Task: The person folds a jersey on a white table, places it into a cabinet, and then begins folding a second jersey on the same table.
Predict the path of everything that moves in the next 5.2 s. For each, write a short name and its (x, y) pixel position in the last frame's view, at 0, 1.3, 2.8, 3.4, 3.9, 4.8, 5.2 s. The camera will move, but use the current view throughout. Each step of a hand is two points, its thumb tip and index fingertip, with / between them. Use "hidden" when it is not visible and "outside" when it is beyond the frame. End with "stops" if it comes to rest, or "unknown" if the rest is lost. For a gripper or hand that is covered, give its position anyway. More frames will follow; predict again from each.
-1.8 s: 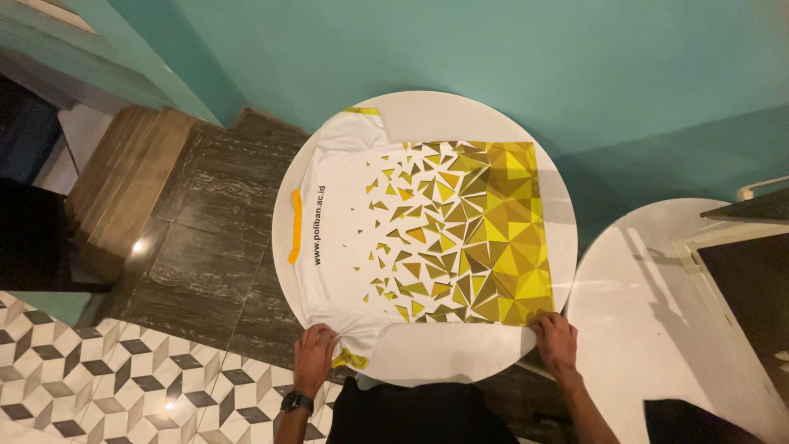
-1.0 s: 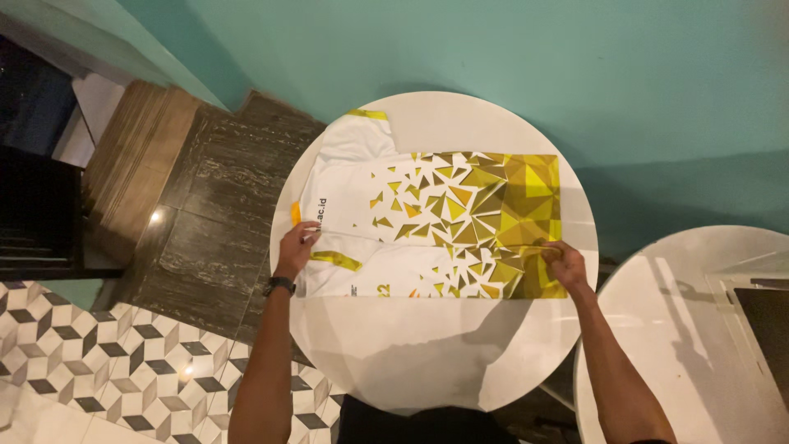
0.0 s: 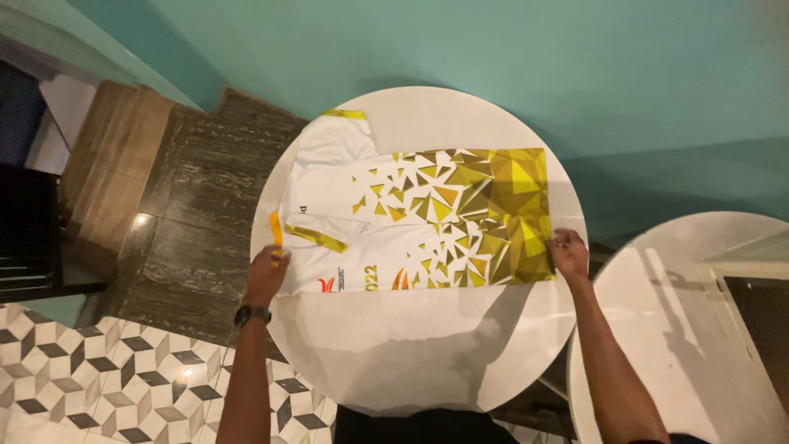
left hand: (290, 252)/(280, 242) (291, 235)/(288, 222) (321, 230)/(318, 208) (355, 219)/(354, 204) (288, 268)/(273, 258) (289, 262)/(284, 263) (289, 267)/(285, 266)
right hand: (542, 232)/(553, 220) (531, 222)/(533, 209) (540, 219)/(559, 204) (542, 218)/(562, 201) (542, 237)/(556, 213) (546, 252)/(559, 234) (546, 256)/(553, 240)

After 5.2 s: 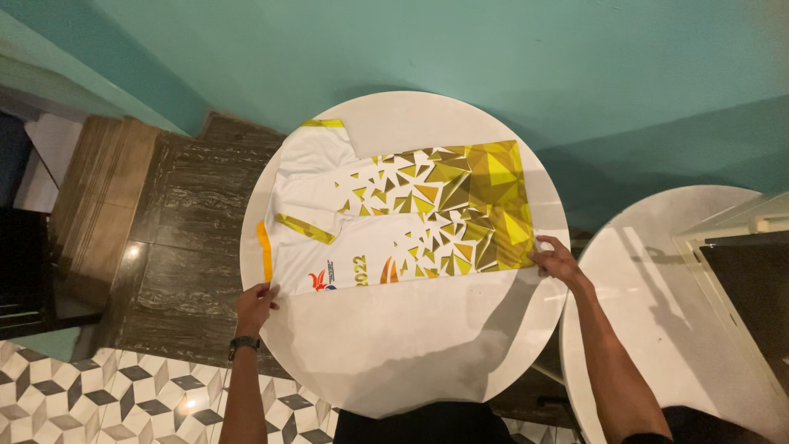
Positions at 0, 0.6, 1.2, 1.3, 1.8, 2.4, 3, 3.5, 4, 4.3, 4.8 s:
white and yellow patterned jersey: (397, 217) (398, 219) (399, 223) (400, 222) (400, 227) (402, 228) (402, 228) (401, 231) (405, 237) (405, 248) (403, 248)
left hand: (277, 287)/(274, 286) (282, 293)/(276, 284) (308, 288)/(299, 273) (343, 303)/(339, 279) (313, 306)/(294, 285) (391, 281)/(380, 257) (398, 272)/(390, 248) (398, 268)/(391, 245) (321, 300)/(303, 282) (324, 312)/(301, 297) (301, 273)/(298, 255)
right hand: (530, 255)/(537, 239) (539, 259)/(546, 243) (534, 259)/(543, 248) (535, 258)/(547, 246) (532, 271)/(544, 253) (436, 271)/(448, 245) (505, 244)/(520, 222) (502, 243)/(519, 223) (502, 264)/(518, 243) (504, 277)/(520, 256) (361, 285)/(351, 269)

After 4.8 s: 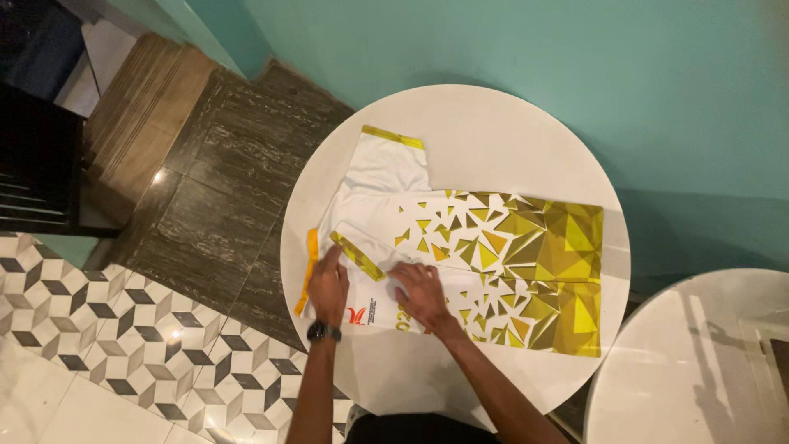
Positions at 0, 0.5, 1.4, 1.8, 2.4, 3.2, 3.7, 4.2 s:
left hand: (339, 265)/(339, 246) (338, 238)/(338, 232) (355, 212)/(353, 210) (365, 209)/(359, 192) (352, 217)/(350, 214) (345, 297)/(340, 295) (343, 289)/(343, 295) (344, 309)/(331, 294)
right hand: (397, 292)/(391, 273) (384, 282)/(380, 276) (409, 243)/(416, 232) (410, 245)/(417, 231) (406, 243)/(412, 225) (401, 294)/(407, 293) (403, 290)/(405, 293) (411, 304)/(424, 289)

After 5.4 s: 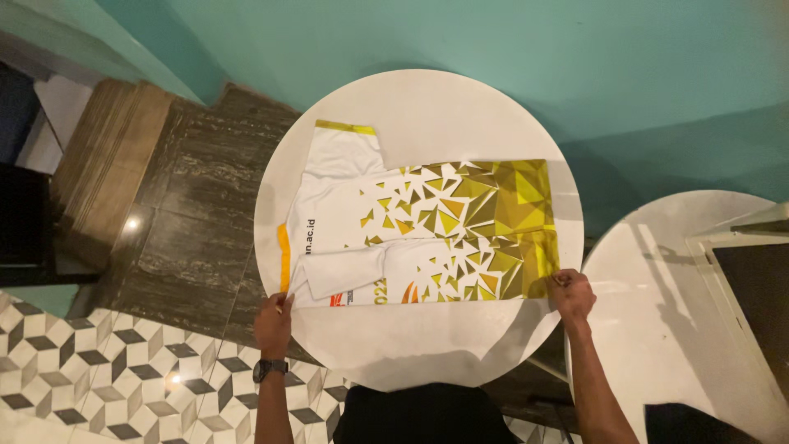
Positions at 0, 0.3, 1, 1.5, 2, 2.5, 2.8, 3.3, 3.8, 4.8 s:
white and yellow patterned jersey: (417, 234) (418, 233) (422, 234) (423, 236) (417, 237) (417, 239) (417, 240) (424, 247) (420, 240) (423, 261)
left hand: (291, 298)/(284, 296) (292, 297)/(285, 294) (284, 293)/(282, 292) (293, 301)/(284, 291) (370, 284)/(366, 262) (356, 274)/(348, 253) (314, 206)/(312, 189) (307, 183)/(297, 166) (287, 181)/(285, 168) (307, 273)/(307, 264)
right hand: (546, 277)/(558, 272) (550, 277)/(561, 270) (559, 274)/(559, 279) (554, 275)/(557, 277) (486, 271)/(502, 247) (532, 253)/(541, 243) (531, 194)/(534, 178) (530, 175)/(530, 170) (549, 174)/(549, 170) (543, 271)/(544, 264)

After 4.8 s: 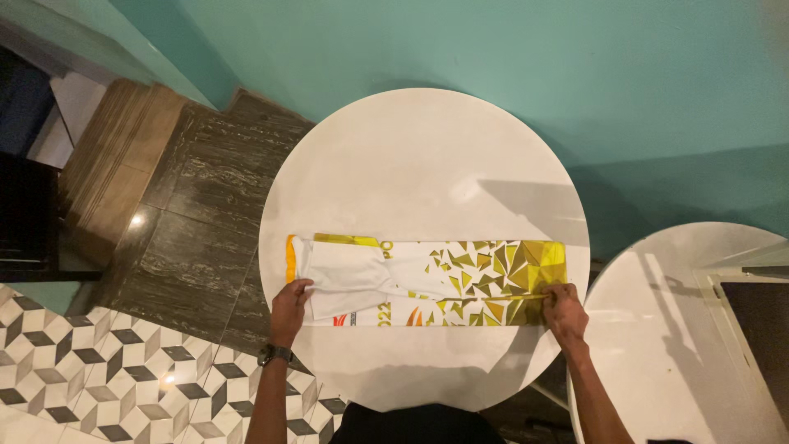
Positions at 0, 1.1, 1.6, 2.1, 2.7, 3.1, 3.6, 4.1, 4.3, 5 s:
left hand: (310, 290)/(310, 281) (323, 267)/(313, 250) (325, 265)/(320, 262) (316, 297)/(315, 284) (318, 281)/(317, 261) (332, 308)/(331, 281) (370, 335)/(375, 311) (388, 293)/(372, 264) (389, 298)/(369, 267) (347, 317)/(349, 302)
right hand: (546, 298)/(547, 291) (441, 276)/(444, 261) (372, 281)/(378, 275) (370, 301)/(375, 296) (386, 286)/(393, 282) (384, 291)/(392, 282) (388, 290)/(397, 274) (478, 271)/(495, 250) (522, 272)/(537, 252) (540, 313)/(542, 295)

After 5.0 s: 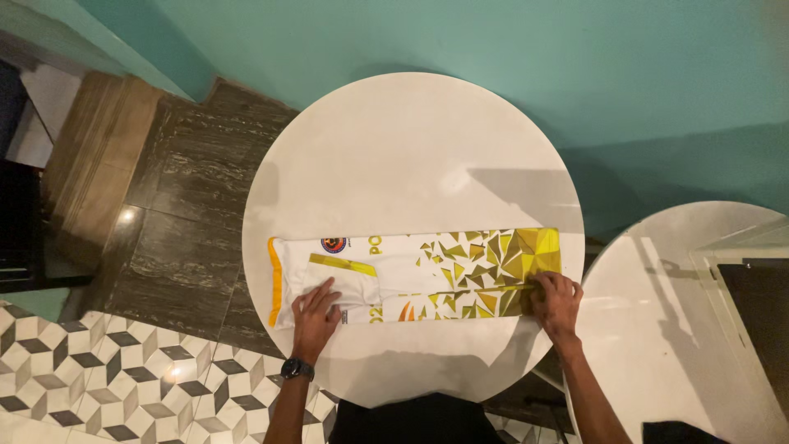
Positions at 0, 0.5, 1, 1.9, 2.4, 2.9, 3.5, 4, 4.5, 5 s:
white and yellow patterned jersey: (415, 276) (416, 273) (417, 273) (376, 275) (374, 274) (418, 271) (404, 272) (395, 276) (411, 232) (422, 271)
left hand: (337, 309)/(339, 294) (328, 303)/(334, 292) (373, 308)/(373, 281) (411, 265)/(407, 252) (398, 273)/(385, 251) (372, 290)/(370, 273) (393, 259)/(388, 249) (353, 279)/(346, 262) (385, 288)/(376, 271) (374, 285)/(371, 277)
right hand: (532, 295)/(534, 277) (542, 286)/(538, 276) (538, 272)/(549, 276) (445, 291)/(442, 278) (460, 268)/(472, 264) (504, 256)/(508, 256) (418, 281)/(413, 274) (430, 266)/(445, 257) (429, 226)/(442, 201) (424, 315)/(409, 295)

